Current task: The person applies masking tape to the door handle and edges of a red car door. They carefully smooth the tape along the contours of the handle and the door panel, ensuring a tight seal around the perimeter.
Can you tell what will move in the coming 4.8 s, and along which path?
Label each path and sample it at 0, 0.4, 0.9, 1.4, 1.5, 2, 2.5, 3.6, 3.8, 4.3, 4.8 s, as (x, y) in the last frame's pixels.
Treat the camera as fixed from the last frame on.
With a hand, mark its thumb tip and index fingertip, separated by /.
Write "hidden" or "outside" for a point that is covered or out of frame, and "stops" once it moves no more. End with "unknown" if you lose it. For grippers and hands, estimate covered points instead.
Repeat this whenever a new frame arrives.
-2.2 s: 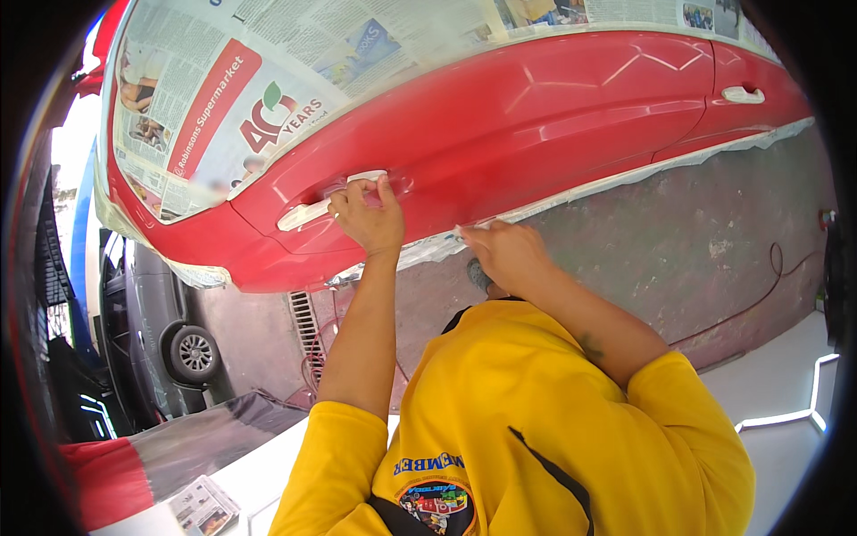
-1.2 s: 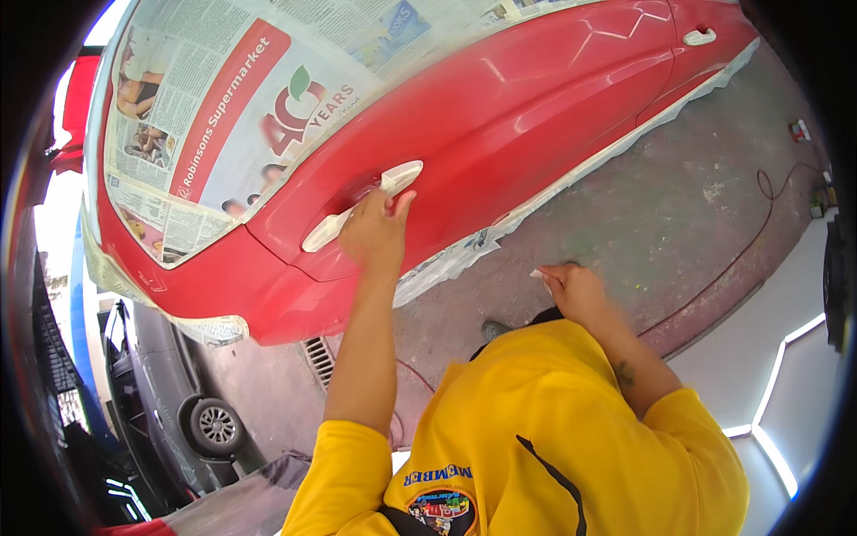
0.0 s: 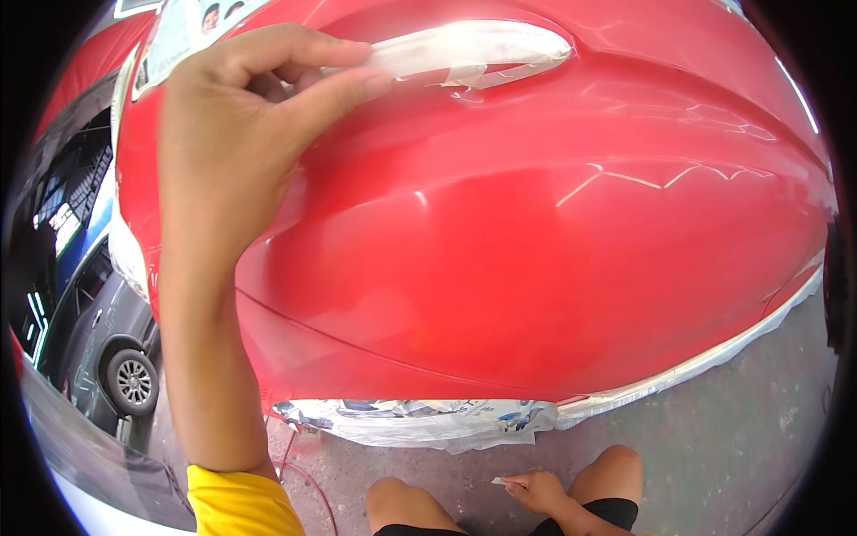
roll of masking tape: (502, 482) (520, 479) (529, 477) (657, 381) (607, 319) (513, 299) (663, 78) hidden hidden hidden hidden
left hand: (367, 88)/(352, 61) (155, 81)/(166, 72) (325, 201)/(245, 148) (315, 293)/(316, 241) (335, 300)/(360, 248) (329, 251)/(334, 250) (247, 148)/(255, 149) (261, 147)/(264, 150) (261, 149)/(262, 150) (259, 145)/(215, 119) (360, 207)/(261, 131)
right hand: (509, 485)/(505, 481) (521, 485)/(520, 475) (531, 485)/(530, 477) (650, 457)/(700, 332) (635, 411)/(682, 200) (566, 336)/(448, 260) (687, 92)/(618, 52) (658, 103)/(603, 75) (649, 102)/(601, 74) (654, 109)/(605, 75) (660, 120)/(594, 87)

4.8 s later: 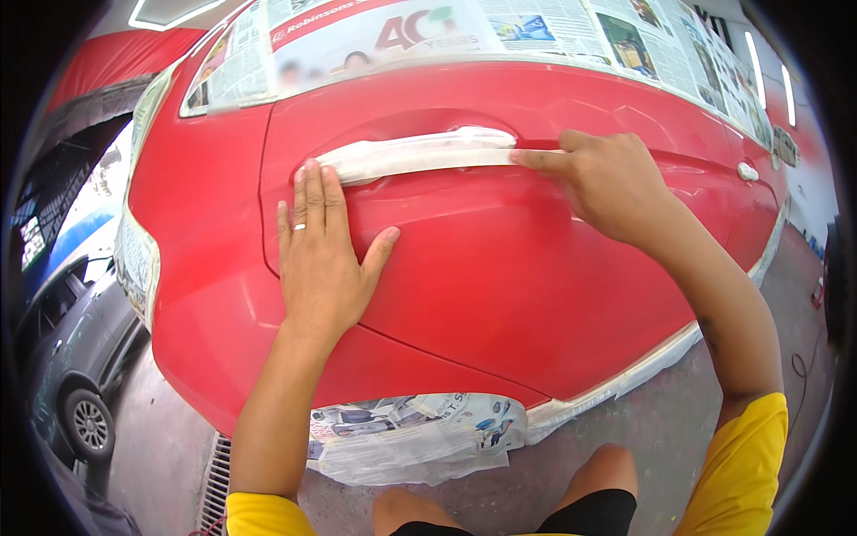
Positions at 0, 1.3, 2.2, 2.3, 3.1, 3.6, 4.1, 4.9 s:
left hand: (384, 231)/(322, 168) (493, 145)/(471, 131) (475, 149)/(464, 124) (475, 144)/(462, 121) (480, 159)/(448, 126) (453, 158)/(432, 127) (445, 165)/(432, 125) (374, 175)/(389, 124)
right hand: (565, 169)/(528, 156) (542, 167)/(532, 157) (496, 499)/(491, 499) stops

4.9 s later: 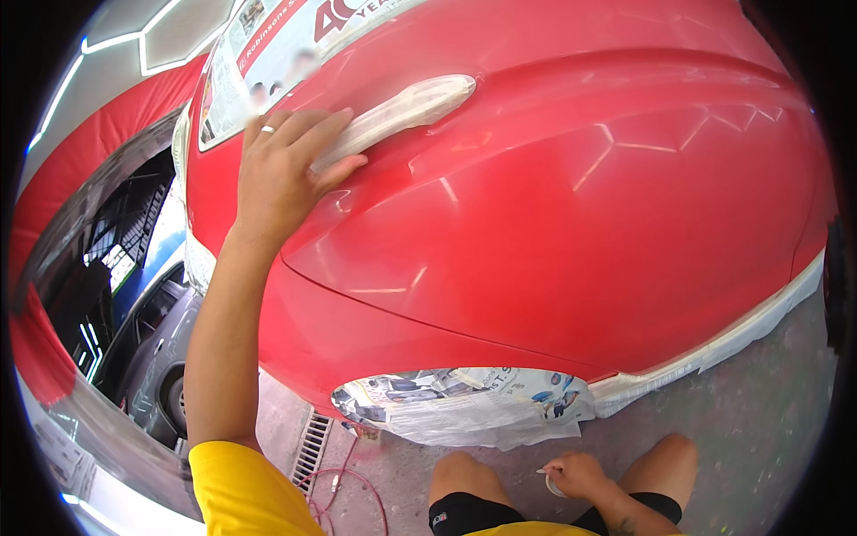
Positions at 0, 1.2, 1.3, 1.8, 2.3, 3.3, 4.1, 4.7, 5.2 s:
roll of masking tape: (556, 482) (562, 480) (566, 479) (559, 470) (528, 264) (413, 221) (391, 208) (392, 159) hidden
left hand: (354, 159)/(347, 108) (335, 177)/(323, 128) (337, 176)/(323, 130) (327, 176)/(313, 136) (334, 249)/(324, 211) (308, 183)/(292, 163) (356, 257)/(345, 207) (329, 182)/(328, 183) (331, 175)/(327, 175)
right hand: (549, 473)/(547, 471) (554, 470)/(553, 469) (557, 470)/(556, 469) (558, 472)/(555, 460) (533, 350)/(541, 300) (432, 282)/(408, 232) (407, 261)/(385, 227) (393, 186)/(386, 172) (398, 167)/(398, 153)

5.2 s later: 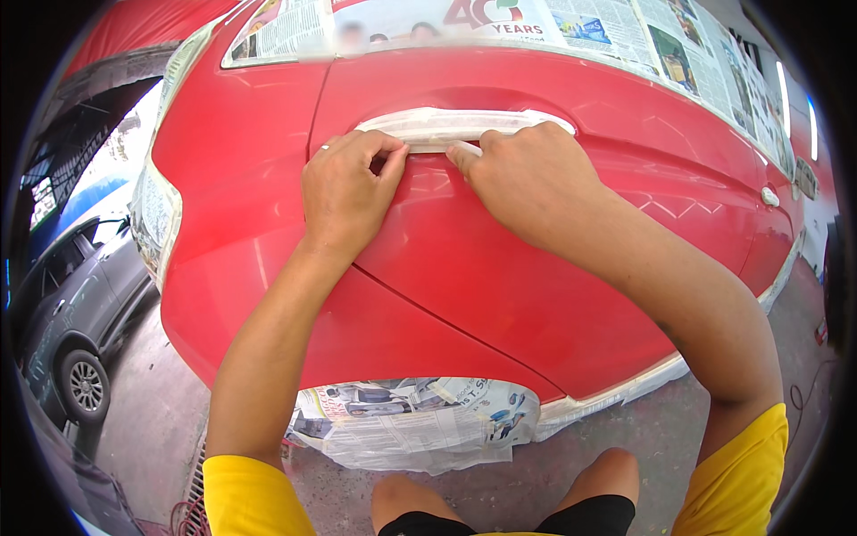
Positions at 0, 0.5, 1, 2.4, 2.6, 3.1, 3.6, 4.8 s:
roll of masking tape: hidden hidden hidden (669, 351) (556, 456) (544, 476) (542, 481) (540, 484)
left hand: (396, 150)/(388, 148) (411, 146)/(393, 117) (424, 147)/(410, 113) (499, 138)/(502, 106) (485, 140)/(492, 109) (500, 139)/(490, 109) (506, 144)/(486, 109) (419, 136)/(464, 99)
right hand: (484, 169)/(479, 157) (494, 167)/(486, 155) (563, 173)/(536, 149) (672, 361)/(668, 337) (569, 451)/(562, 442) (550, 468)/(543, 462) (546, 473)/(538, 467) (546, 470)/(537, 468)

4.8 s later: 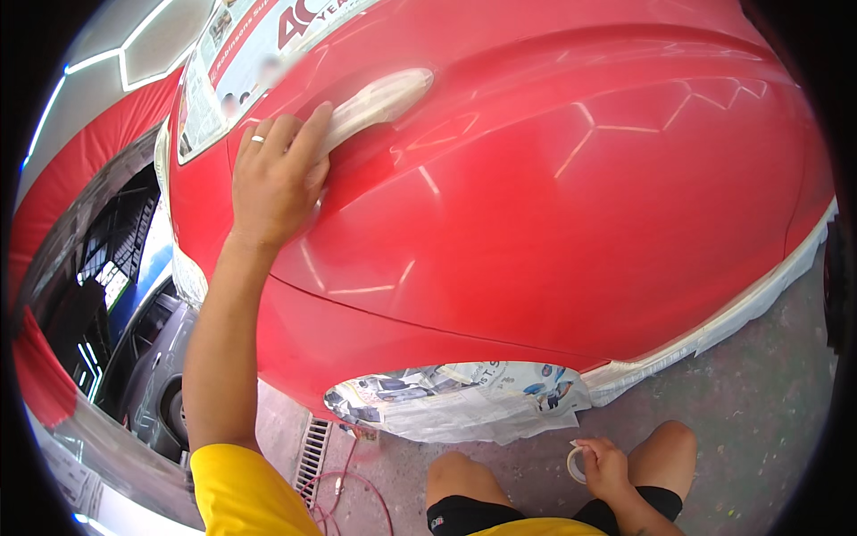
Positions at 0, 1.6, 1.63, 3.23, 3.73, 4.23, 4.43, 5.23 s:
roll of masking tape: (580, 464) (570, 464) (570, 468) (453, 141) (339, 75) (333, 72) (323, 70) hidden
left hand: (316, 156)/(326, 105) (308, 213)/(286, 171) (314, 221)/(292, 178) (311, 207)/(338, 152) (315, 170)/(320, 178) (308, 152)/(333, 160) (310, 149)/(322, 158) (322, 169)/(329, 182)
right hand: (588, 449)/(580, 445) (571, 478)/(573, 466) (571, 486)/(572, 474) (399, 184)/(439, 173) (312, 100)/(337, 110) (323, 77)/(344, 92) (307, 88)/(326, 97) (372, 89)/(376, 90)

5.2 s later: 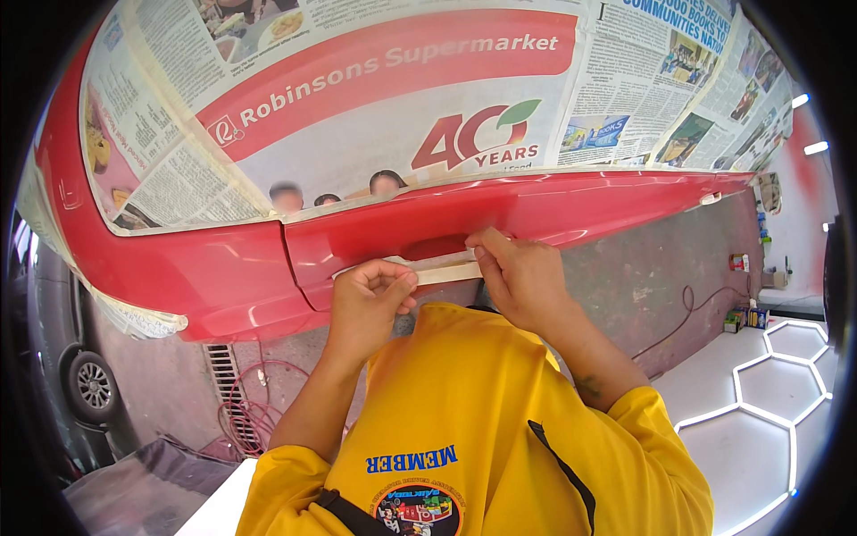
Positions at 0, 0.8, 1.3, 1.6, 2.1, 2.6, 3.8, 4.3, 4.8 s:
roll of masking tape: hidden (559, 257) (537, 237) (532, 235) (531, 235) (527, 251) (590, 285) (576, 301) (546, 296)
short strip of masking tape: (446, 273) (446, 270) (440, 258) (439, 256) (438, 255) (435, 259) stops
left hand: (412, 273)/(412, 276) (404, 274)/(403, 273) (408, 259)/(403, 253) (410, 262)/(406, 256) (408, 259)/(396, 258) (421, 281)/(412, 263) (415, 312)/(395, 261) (418, 305)/(393, 267) (473, 310)/(440, 248)
right hand: (481, 253)/(478, 246) (497, 273)/(495, 267) (467, 254)/(474, 254) (464, 253)/(472, 252) (463, 254)/(476, 253) (456, 275)/(453, 254) (535, 303)/(538, 284) (568, 320)/(570, 268) (554, 323)/(545, 296)

